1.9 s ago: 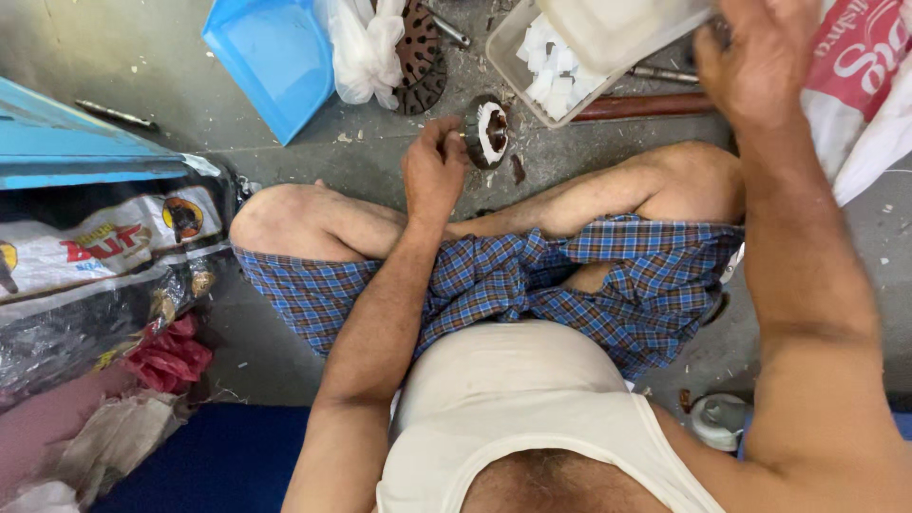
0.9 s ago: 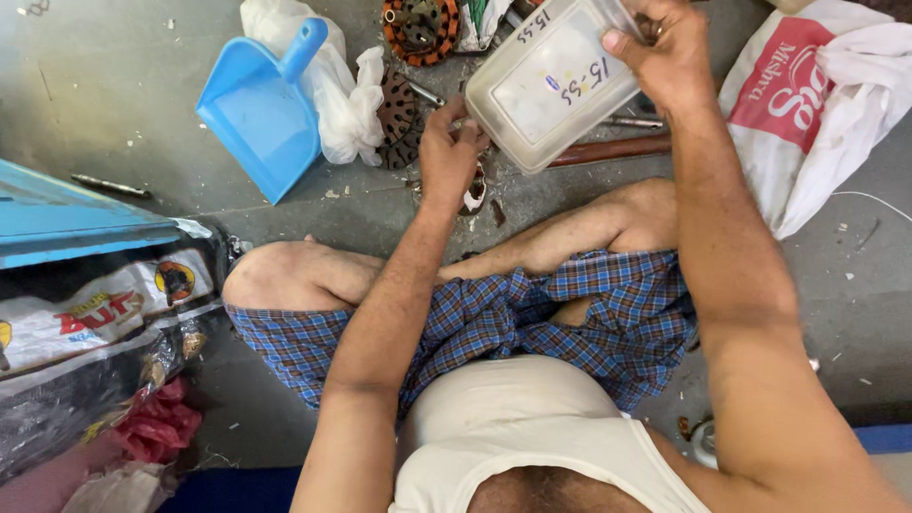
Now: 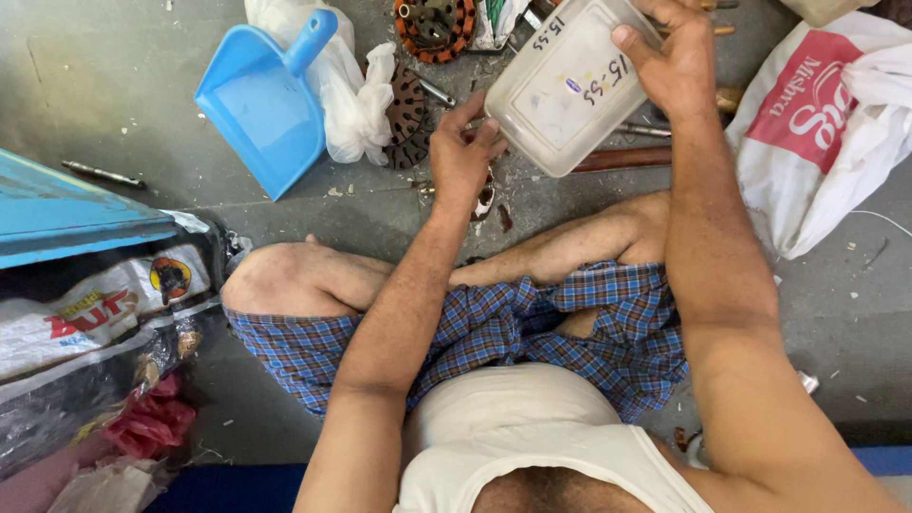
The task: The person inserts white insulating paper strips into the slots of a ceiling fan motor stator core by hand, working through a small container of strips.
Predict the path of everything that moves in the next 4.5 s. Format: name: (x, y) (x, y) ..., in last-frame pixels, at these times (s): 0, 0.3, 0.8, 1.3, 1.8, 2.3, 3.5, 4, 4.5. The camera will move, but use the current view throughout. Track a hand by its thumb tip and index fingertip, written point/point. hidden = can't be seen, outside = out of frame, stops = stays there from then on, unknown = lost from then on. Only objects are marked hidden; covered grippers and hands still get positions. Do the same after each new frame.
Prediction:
small translucent plastic container marked 15 SS: (570, 88) (572, 92) (568, 79) (621, 97) (598, 419) outside outside outside (573, 269)
small translucent lid marked 15 SS: (573, 81) (575, 87) (570, 80) (606, 101) (574, 351) (540, 368) (506, 358) (508, 359) (588, 113)
left hand: (495, 123)/(485, 96) (496, 121)/(488, 96) (493, 104)/(486, 80) (527, 153)/(521, 123) (599, 355)/(600, 279) (498, 412)/(501, 350) (494, 431)/(496, 351) (492, 396)/(484, 372) (212, 367)/(251, 297)
right hand: (622, 38)/(629, 9) (622, 47)/(632, 6) (620, 30)/(629, 2) (667, 47)/(686, 10) (621, 345)/(642, 298) (657, 342)/(593, 299) (519, 412)/(504, 348) (521, 417)/(513, 329) (699, 171)/(662, 133)

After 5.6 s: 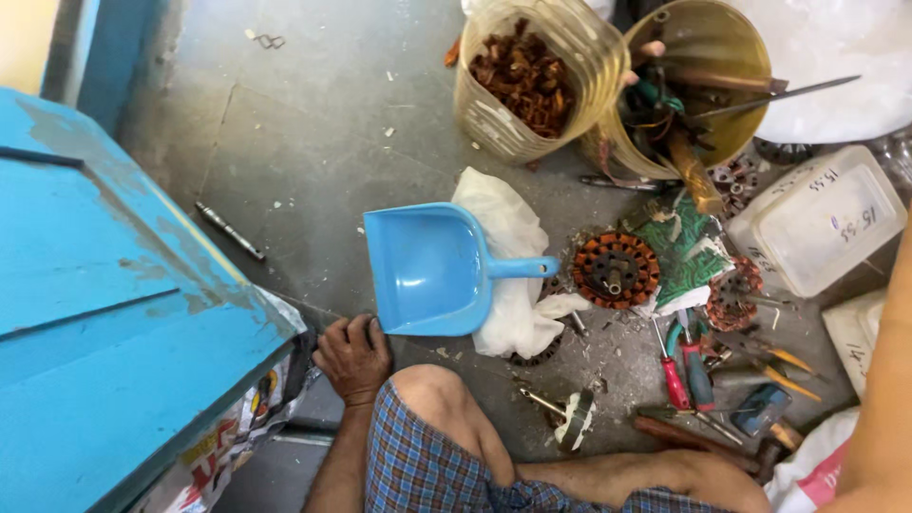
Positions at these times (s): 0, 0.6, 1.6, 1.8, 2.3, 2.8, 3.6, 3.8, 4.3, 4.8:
large clear plastic container of paper strips marked 16 SS: (841, 68) (784, 56) (379, 416) (378, 406) (401, 327) (408, 306) (400, 386) (419, 389) (442, 352) (418, 303)
large clear lid marked 16 SS: (844, 57) (778, 36) (376, 421) (376, 412) (402, 323) (406, 304) (398, 392) (416, 396) (435, 354) (411, 303)
left hand: (374, 325)/(363, 320) (349, 303)/(334, 306) (357, 277)/(383, 263) (356, 266)/(398, 271) (288, 220)/(327, 234) (285, 223)/(332, 224) (374, 278)/(397, 248) (418, 279)/(440, 256) (365, 291)/(382, 290) (333, 217)/(351, 229)
right hand: (722, 23)/outside (768, 105)/(809, 70) (463, 335)/(436, 302) (478, 336)/(475, 316) (423, 207)/(424, 198) (472, 294)/(484, 220) (428, 294)/(408, 269) (445, 280)/(427, 257) (466, 260)/(480, 249) (513, 265)/(516, 269)

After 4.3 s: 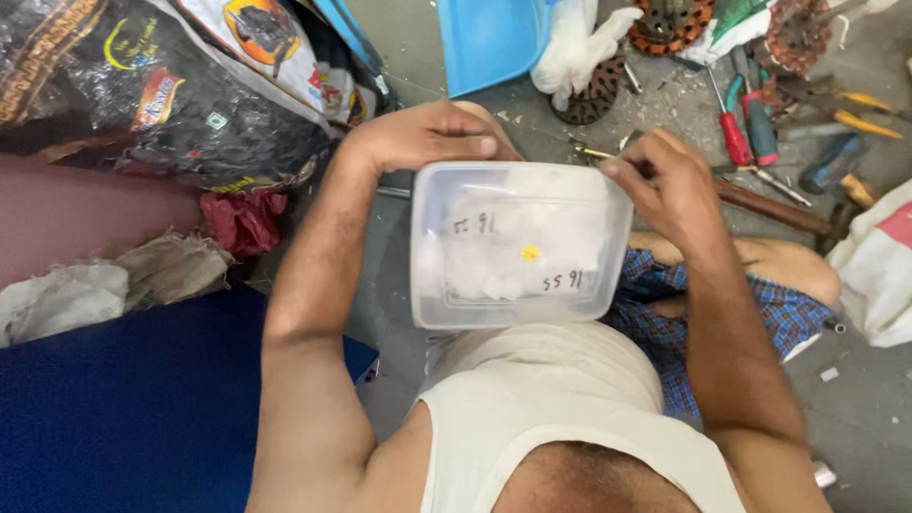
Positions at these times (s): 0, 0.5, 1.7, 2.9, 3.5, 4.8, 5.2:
large clear plastic container of paper strips marked 16 SS: (519, 249) (511, 195) (517, 264) (892, 82) (865, 109) stops
large clear lid marked 16 SS: (519, 245) (518, 186) (574, 297) outside stops
fan stator core with shaft and white slot insulation: (634, 148) (634, 148) (634, 148) (634, 148) (634, 148) (658, 152) (668, 142)
left hand: (492, 148)/(499, 159) (511, 46)/(512, 74) (564, 127)/(591, 126) (779, 55)/(768, 14) (652, 150)/(641, 132) (638, 167)/(638, 134) (678, 182)/(679, 167)
right hand: (600, 167)/(620, 163) (636, 198)/(631, 204) (443, 230)/(520, 199) outside (816, 128)/(830, 121) (842, 128)/(868, 137) (699, 185)/(700, 172)

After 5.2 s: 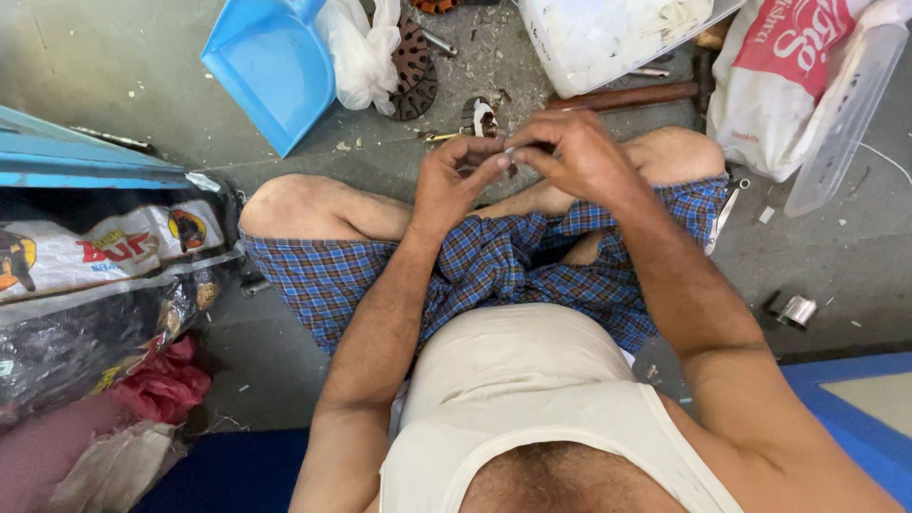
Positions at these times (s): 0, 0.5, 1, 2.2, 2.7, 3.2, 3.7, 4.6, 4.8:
white insulating paper strip: (509, 152) (497, 156) (487, 165) (466, 132) (463, 132) (469, 134) (471, 128) (468, 133) (465, 136)
left hand: (501, 159)/(498, 143) (486, 162)/(487, 154) (474, 158)/(471, 155) (472, 149)/(453, 139) stops
right hand: (520, 153)/(514, 141) (502, 154)/(506, 151) (490, 174)/(482, 153) (474, 133)/(473, 125) (471, 132)/(470, 120) (478, 138)/(477, 128) (473, 135)/(475, 120) (470, 134)/(470, 123) (469, 137)/(470, 127)

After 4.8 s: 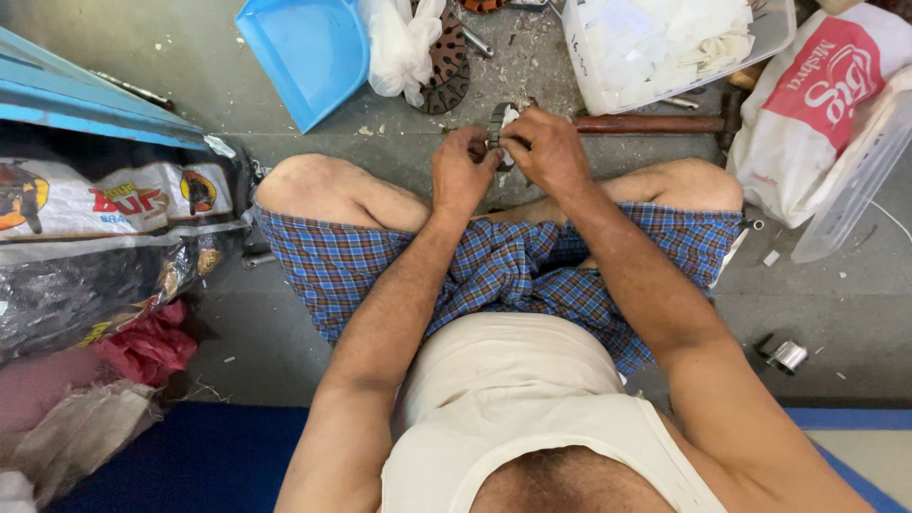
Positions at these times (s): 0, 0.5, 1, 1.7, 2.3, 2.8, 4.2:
white insulating paper strip: hidden hidden hidden (670, 37) (523, 150) (514, 165) (498, 142)
left hand: (499, 152)/(485, 138) (502, 155)/(488, 134) (505, 157)/(486, 143) (503, 149)/(487, 129) (515, 154)/(514, 146) (506, 156)/(500, 155) (499, 153)/(483, 141)
right hand: (503, 143)/(506, 132) (511, 147)/(513, 137) (632, 57)/(643, 35) (665, 49)/(664, 28) (531, 153)/(532, 146) (515, 175)/(514, 153) (502, 142)/(503, 134)

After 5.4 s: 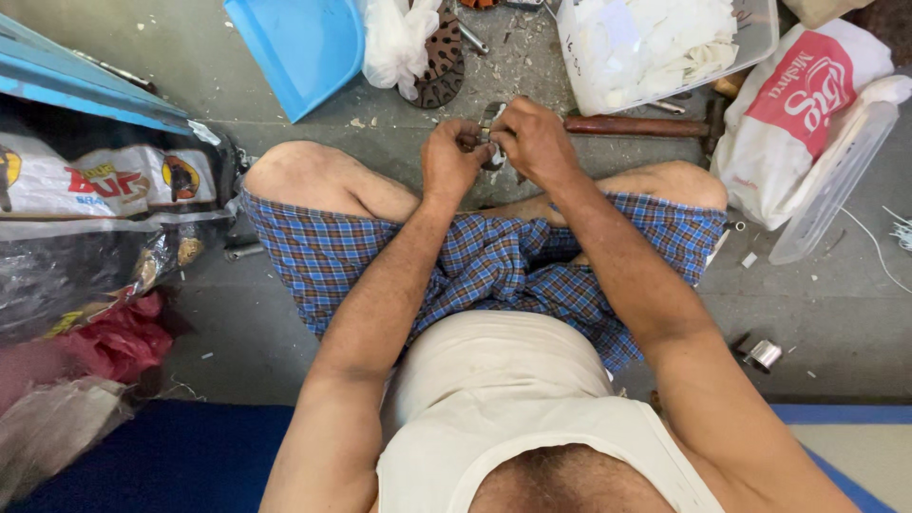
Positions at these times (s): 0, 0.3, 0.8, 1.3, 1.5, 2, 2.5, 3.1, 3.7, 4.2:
white insulating paper strip: hidden hidden hidden hidden hidden hidden hidden (523, 133) (518, 156) (510, 162)
left hand: (491, 149)/(474, 131) (489, 146)/(473, 131) (492, 152)/(475, 136) (491, 149)/(473, 131) (491, 149)/(476, 129) (498, 151)/(474, 128) (491, 144)/(481, 126) (498, 138)/(505, 150) (509, 163)/(506, 149) (504, 163)/(501, 156)
right hand: (494, 134)/(500, 129) (498, 134)/(501, 122) (496, 138)/(497, 128) (495, 140)/(496, 135) (502, 141)/(500, 133) (586, 60)/(592, 49) (613, 71)/(624, 57) (542, 120)/(534, 115) (522, 159)/(522, 149) (516, 162)/(517, 158)

